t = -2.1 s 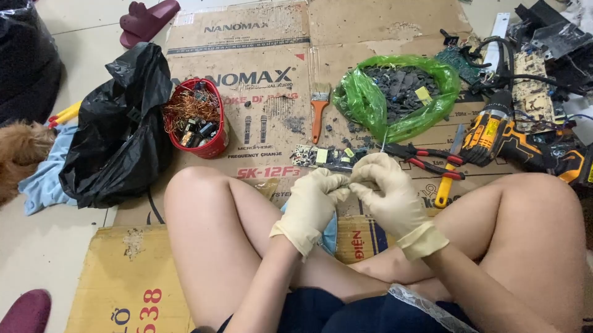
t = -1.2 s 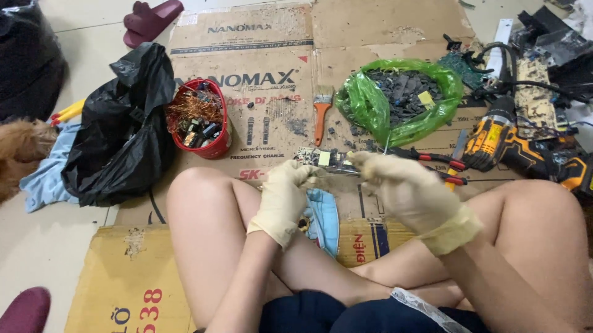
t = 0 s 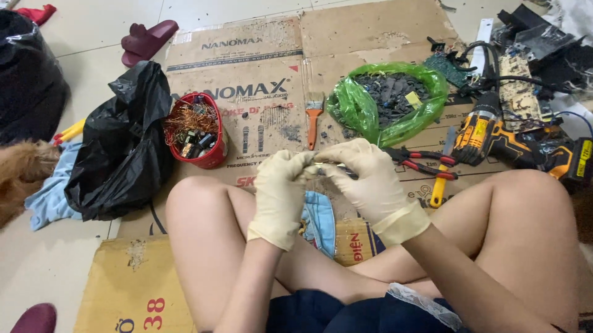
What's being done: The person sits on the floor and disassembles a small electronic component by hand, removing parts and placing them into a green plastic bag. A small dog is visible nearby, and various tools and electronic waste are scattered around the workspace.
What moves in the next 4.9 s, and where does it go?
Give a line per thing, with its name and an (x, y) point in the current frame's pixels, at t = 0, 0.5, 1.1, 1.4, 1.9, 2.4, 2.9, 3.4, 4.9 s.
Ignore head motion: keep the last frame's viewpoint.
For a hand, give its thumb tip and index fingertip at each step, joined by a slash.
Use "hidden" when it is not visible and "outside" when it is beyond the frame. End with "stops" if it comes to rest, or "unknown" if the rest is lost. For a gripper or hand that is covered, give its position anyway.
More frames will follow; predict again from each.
small wire-wound coil component: (313, 166) (333, 165) (334, 164) (330, 170) (327, 189) (296, 183) (277, 170) (329, 168) (334, 169)
left hand: (311, 155)/(314, 159) (340, 169)/(337, 153) (339, 172)/(338, 155) (336, 181)/(330, 169) (341, 203)/(346, 196) (304, 190)/(302, 183) (282, 176)/(281, 171) (335, 172)/(332, 166) (334, 178)/(333, 171)
right hand: (321, 170)/(317, 159) (335, 173)/(335, 164) (337, 164)/(338, 159) (334, 170)/(334, 161) (330, 187)/(350, 205) (397, 124)/(413, 144) (421, 157)/(415, 152) (335, 175)/(331, 168) (341, 168)/(339, 168)

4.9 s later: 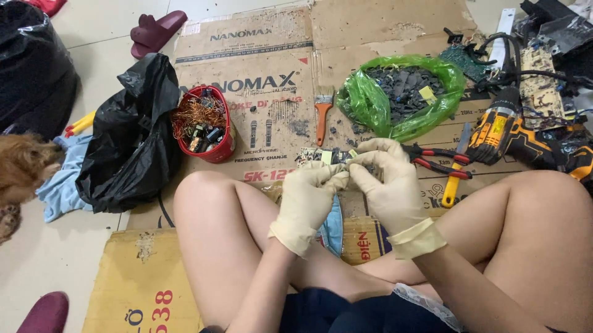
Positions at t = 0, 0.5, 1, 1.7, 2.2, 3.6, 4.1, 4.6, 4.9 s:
small wire-wound coil component: (346, 170) (343, 176) (356, 190) (281, 164) (315, 167) (339, 190) (348, 194) (320, 176) (293, 174)
left hand: (345, 178)/(345, 172) (348, 189)/(351, 179) (366, 198)/(363, 189) (282, 168)/(279, 168) (316, 178)/(311, 163) (344, 201)/(336, 192) (356, 202)/(351, 198) (320, 180)/(318, 177) (308, 179)/(304, 180)
right hand: (353, 169)/(351, 169) (342, 165)/(354, 190) (364, 159)/(364, 182) (475, 137)/(458, 139) (333, 169)/(323, 159) (344, 182)/(345, 189) (357, 163)/(349, 170) (484, 124)/(479, 136) (520, 117)/(512, 123)

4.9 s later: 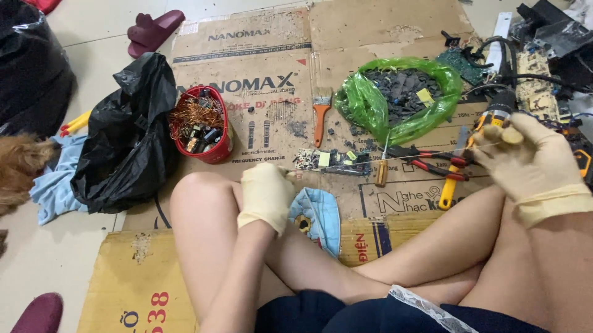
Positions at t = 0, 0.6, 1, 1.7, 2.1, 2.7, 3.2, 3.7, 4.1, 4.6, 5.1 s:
small wire-wound coil component: (290, 173) (338, 182) (360, 176) (347, 173) (343, 178) (346, 183) (362, 205) (333, 194) (286, 186) (337, 194) (355, 184)
left hand: (306, 178)/(302, 179) (339, 191)/(336, 185) (361, 178)/(357, 171) (354, 176)/(352, 170) (336, 190)/(339, 182) (349, 192)/(351, 187) (369, 210)/(363, 207) (335, 194)/(333, 186) (292, 187)/(282, 181) (342, 203)/(329, 202) (353, 189)/(353, 188)
right hand: (519, 116)/(510, 122) (369, 177)/(356, 163) (357, 189)/(358, 197) (363, 183)/(354, 178) (351, 178)/(348, 176) (350, 159)/(343, 171) (359, 178)/(375, 206) (475, 113)/(472, 136) (486, 144)/(478, 149) (352, 200)/(339, 188) (362, 202)/(354, 199)

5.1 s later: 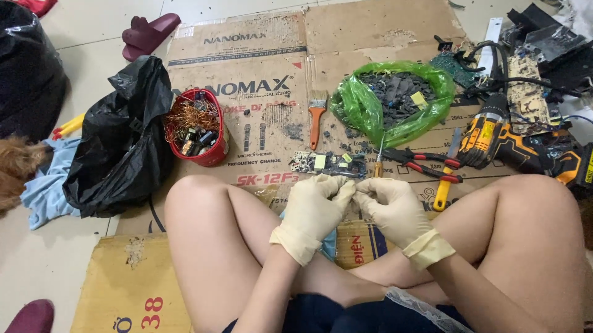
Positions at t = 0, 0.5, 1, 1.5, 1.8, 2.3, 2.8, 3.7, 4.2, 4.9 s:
small wire-wound coil component: (352, 184) (355, 183) (348, 176) (349, 183) (349, 182) (305, 188) (306, 185) (339, 175) (340, 197) (344, 194)
left hand: (350, 189)/(350, 188) (354, 189)/(354, 181) (360, 184)/(355, 171) (354, 195)/(353, 180) (357, 193)/(354, 182) (306, 194)/(306, 187) (316, 193)/(309, 183) (349, 183)/(338, 170) (347, 209)/(330, 209) (352, 201)/(349, 192)
right hand: (358, 202)/(351, 199) (354, 185)/(351, 187) (350, 176)/(350, 173) (351, 179)/(351, 183) (363, 173)/(347, 165) (471, 109)/(472, 127) (373, 167)/(365, 161) (338, 177)/(338, 180) (343, 189)/(341, 200) (370, 158)/(369, 170)

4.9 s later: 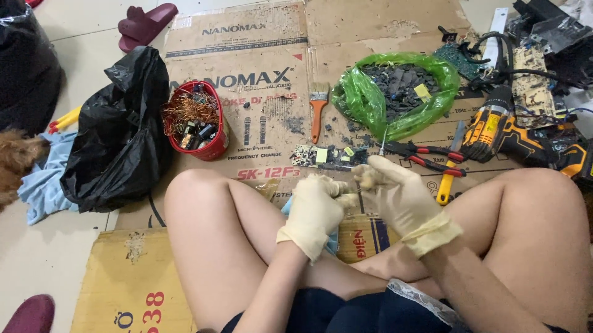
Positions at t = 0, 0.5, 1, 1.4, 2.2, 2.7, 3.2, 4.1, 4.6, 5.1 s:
small wire-wound coil component: (345, 191) (283, 189) (338, 195) (348, 196) (343, 186) (337, 183) (342, 186) (365, 173) (348, 188) (355, 187)
left hand: (353, 198)/(350, 190) (278, 195)/(276, 193) (340, 209)/(332, 207) (352, 202)/(349, 190) (349, 185)/(344, 175) (336, 183)/(337, 175) (343, 186)/(343, 177) (370, 179)/(367, 170) (353, 203)/(348, 193) (361, 201)/(358, 192)
right hand: (372, 156)/(371, 168) (519, 116)/(515, 124) (346, 195)/(335, 184) (354, 207)/(350, 206) (353, 206)/(345, 196) (342, 194)/(340, 186) (334, 186)/(335, 186) (376, 169)/(366, 160) (356, 172)/(355, 174) (359, 177)/(357, 183)

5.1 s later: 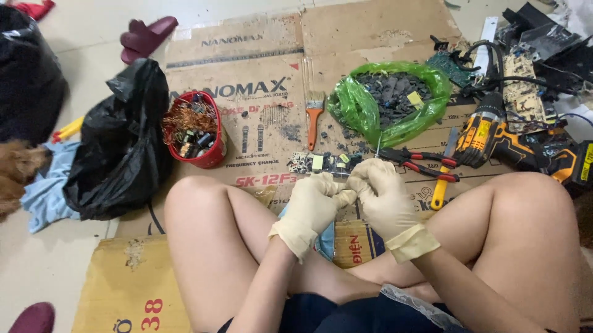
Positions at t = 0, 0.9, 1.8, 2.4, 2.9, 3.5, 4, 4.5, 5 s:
small wire-wound coil component: (347, 187) (396, 217) (389, 205) (329, 173) (280, 170) (281, 174) (287, 169) (269, 178) (303, 159)
left hand: (353, 200)/(350, 191) (411, 228)/(402, 235) (399, 212)/(393, 216) (329, 171)/(332, 166) (280, 175)/(283, 163) (280, 182)/(284, 177) (276, 179)/(280, 172) (261, 180)/(262, 177) (310, 160)/(306, 164)
right hand: (350, 177)/(349, 183) (399, 202)/(410, 225) (395, 200)/(403, 219) (421, 185)/(382, 185) (393, 125)/(401, 138) (367, 106)/(384, 132) (349, 112)/(395, 132) (405, 93)/(382, 111) (317, 163)/(310, 158)

